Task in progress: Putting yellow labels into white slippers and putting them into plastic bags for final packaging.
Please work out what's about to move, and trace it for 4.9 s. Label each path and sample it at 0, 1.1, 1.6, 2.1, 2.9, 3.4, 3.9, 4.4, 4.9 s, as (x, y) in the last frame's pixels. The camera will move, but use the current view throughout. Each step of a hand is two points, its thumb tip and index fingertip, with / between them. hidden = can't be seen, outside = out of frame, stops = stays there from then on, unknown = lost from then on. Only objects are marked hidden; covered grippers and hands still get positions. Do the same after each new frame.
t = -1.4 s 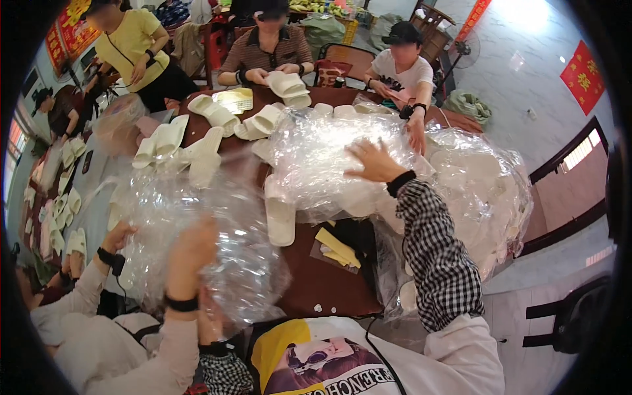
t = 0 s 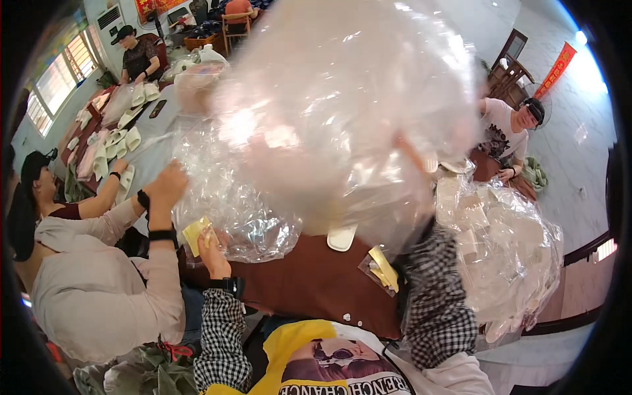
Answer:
stack of clear plastic bags: (346, 118) (241, 201) (234, 191) stops
yellow label sheets: (197, 235) hidden hidden (247, 285) (266, 274) (270, 246) (288, 242) (270, 275) (288, 248)
white slipper: (342, 235) (342, 235) (342, 235) (351, 219) (347, 267) (347, 267) (340, 280) (353, 271) (350, 270)
white slipper: hidden (348, 170) (348, 170) (348, 170) (329, 202) (313, 247) (312, 245) (302, 262) (307, 263)
left hand: (213, 234)/(206, 226) (295, 243)/(308, 234) (246, 200)/(245, 196) (246, 290)/(250, 281) (275, 287)/(277, 276) (288, 268)/(282, 244) (306, 273)/(297, 239) (295, 293)/(279, 268) (305, 285)/(299, 243)
right hand: (398, 165)/(380, 142) (270, 236)/(267, 234) (320, 251)/(317, 244) (320, 256)/(321, 234) (342, 218)/(345, 215) (349, 241)/(350, 235) (335, 280)/(339, 252) (349, 262)/(347, 244) (348, 280)/(349, 277)

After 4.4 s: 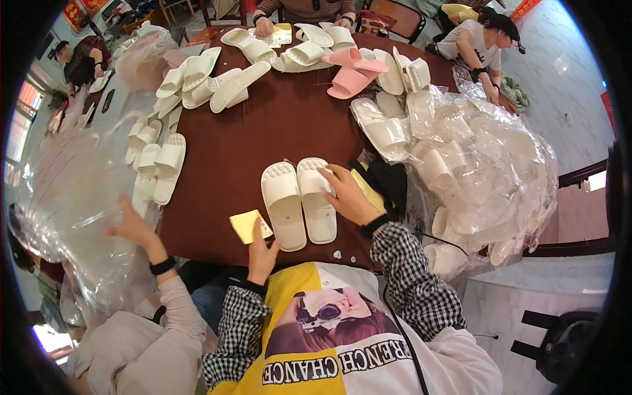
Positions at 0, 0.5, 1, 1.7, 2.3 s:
yellow label sheets: (249, 226) (261, 193) (256, 195) stops
white slipper: (317, 199) (320, 201) (317, 200) (325, 197) (335, 198)
left hand: (279, 239)/(256, 216) (288, 229)/(269, 184) (290, 232)/(268, 186) (288, 233)/(266, 188) (285, 234)/(264, 188)
right hand: (328, 194)/(321, 174) (333, 214)/(332, 211) (331, 213)/(332, 210) (331, 216)/(330, 214) (326, 217)/(327, 212)

